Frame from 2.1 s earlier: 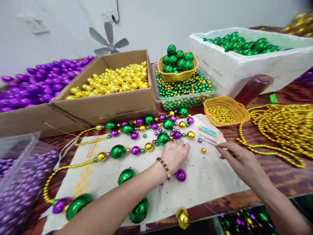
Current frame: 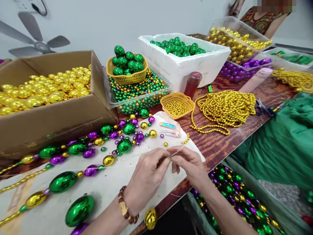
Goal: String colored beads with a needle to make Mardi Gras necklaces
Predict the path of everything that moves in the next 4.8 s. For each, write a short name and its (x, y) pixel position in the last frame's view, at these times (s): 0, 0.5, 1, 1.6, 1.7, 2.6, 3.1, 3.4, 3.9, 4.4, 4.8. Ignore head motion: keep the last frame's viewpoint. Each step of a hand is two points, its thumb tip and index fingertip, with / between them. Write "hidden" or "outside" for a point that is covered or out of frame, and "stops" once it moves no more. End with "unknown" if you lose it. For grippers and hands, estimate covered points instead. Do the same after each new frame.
left hand: (170, 157)/(173, 164) (171, 158)/(173, 163) (169, 134)/(169, 137) (167, 133)/(167, 135) (167, 130)/(167, 132) (165, 125)/(164, 127) (161, 122)/(161, 124) (160, 123)/(160, 124) (159, 122)/(159, 124) (164, 128)/(163, 130) (165, 129)/(163, 132)
right hand: (172, 157)/(168, 152) (178, 153)/(173, 151) (188, 149)/(185, 149) (184, 149)/(181, 149) (182, 148)/(179, 148) (166, 121)/(164, 123) (160, 126)/(159, 126) (157, 129)/(158, 133) (155, 136)/(155, 139) (168, 125)/(163, 121) (165, 127)/(162, 129)

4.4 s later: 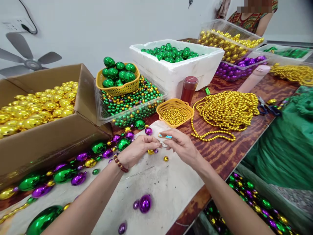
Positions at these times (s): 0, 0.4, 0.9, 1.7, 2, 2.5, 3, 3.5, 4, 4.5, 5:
left hand: (162, 143)/(162, 146) (163, 145)/(162, 149) (157, 138)/(156, 138) (157, 137)/(155, 141) (155, 136)/(155, 139) (156, 138)/(155, 140) (153, 136)/(153, 140) (155, 138)/(157, 140) (154, 135)/(155, 139) (156, 137)/(156, 142) (158, 140)/(160, 143)
right hand: (166, 140)/(160, 135) (163, 143)/(161, 144) (167, 133)/(164, 136) (157, 141)/(153, 142) (158, 137)/(156, 140) (158, 135)/(157, 140) (158, 134)/(156, 136) (158, 136)/(155, 139) (158, 135)/(156, 137) (167, 129)/(166, 134) (166, 134)/(164, 138)

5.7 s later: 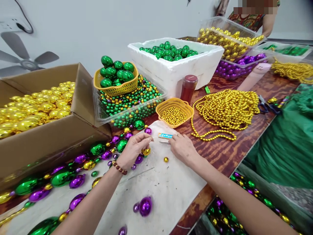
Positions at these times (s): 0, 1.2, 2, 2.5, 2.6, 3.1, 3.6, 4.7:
pink thread snips: (165, 142) (164, 143) (163, 145) (169, 148) (168, 148) hidden hidden hidden
green, purple and gold bead necklace: (44, 227) (38, 229) (39, 228) (45, 224) (46, 222) (42, 225) (42, 223) (77, 202)
left hand: (152, 138)/(153, 141) (148, 134)/(150, 136) (151, 137)/(153, 139) (150, 136)/(152, 137) (151, 136)/(152, 136) (150, 136)/(152, 136) (151, 136)/(153, 136) (153, 137)/(155, 139)
right hand: (171, 143)/(169, 144) (162, 144)/(157, 140) (162, 139)/(156, 143) (171, 145)/(170, 145) (168, 140)/(167, 141) (163, 138)/(159, 138) (159, 137)/(156, 142) (160, 130)/(159, 144)

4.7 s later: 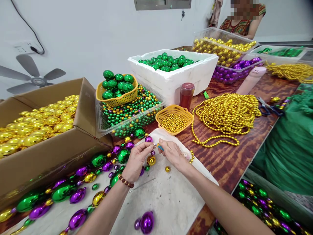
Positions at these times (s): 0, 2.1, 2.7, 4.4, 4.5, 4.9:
pink thread snips: hidden hidden hidden (206, 183) (207, 183) (100, 213)
blue and orange lighter: (160, 148) hidden (171, 144) stops
gold oval bead: hidden outside hidden (211, 206) (210, 206) (174, 217)
green, purple and gold bead necklace: (77, 219) outside stops
left hand: (154, 146)/(156, 148) (46, 233)/(54, 232) outside unknown

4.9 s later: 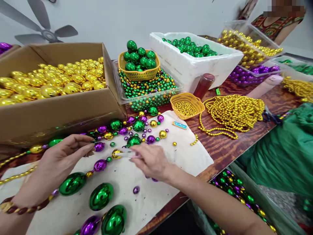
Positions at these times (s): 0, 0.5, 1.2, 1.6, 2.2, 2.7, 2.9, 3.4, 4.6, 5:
pink thread snips: (127, 155) (192, 139) (200, 151) stops
long beading needle: (147, 152) (147, 152) (147, 152) (147, 152) hidden hidden hidden (176, 177) (172, 166) (171, 167)
gold oval bead: (176, 173) (135, 174) stops
left hand: (94, 145)/(94, 141) (111, 120)/(111, 115) (258, 58)/(267, 57) (225, 89)/(232, 82) (155, 151)/(159, 152) (156, 150)/(160, 151) (158, 148)/(161, 150) (183, 156)/(181, 150) (175, 169)/(174, 161) (174, 170)/(172, 161)
right hand: (133, 159)/(131, 151) (189, 139)/(189, 134) (246, 106)/(238, 95) (220, 98)/(217, 94) (245, 103)/(245, 105) (251, 116)/(250, 115) (237, 126)/(236, 127) (194, 151)/(191, 155) (182, 168)/(179, 172) (182, 169)/(178, 172)

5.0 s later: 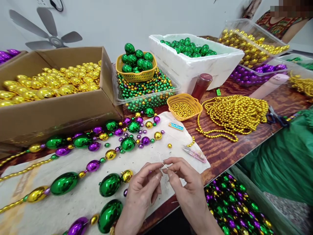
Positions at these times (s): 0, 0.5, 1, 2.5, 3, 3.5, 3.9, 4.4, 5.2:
long beading needle: (161, 171) (162, 170) (166, 166) (177, 161) (166, 159) (179, 144) stops
large green oval bead: (110, 185) (110, 185) (110, 185) (144, 169) (61, 189) (135, 159) (166, 139) (166, 120) (167, 119)
gold oval bead: (127, 176) (127, 176) (127, 176) (127, 176) (174, 158) (184, 157) (188, 154) stops
left hand: (163, 174)/(163, 164) (162, 173)/(164, 164) (163, 174)/(169, 167) (147, 175)/(147, 159) (52, 186)/(64, 171) (129, 150)/(138, 145) (158, 132)/(165, 130) (159, 116)/(163, 115) (158, 111)/(162, 113)
right hand: (170, 173)/(166, 177) (170, 170)/(167, 175) (170, 166)/(165, 169) (185, 164)/(181, 164) (182, 167)/(180, 163) (190, 161)/(188, 158) (191, 158)/(186, 157) stops

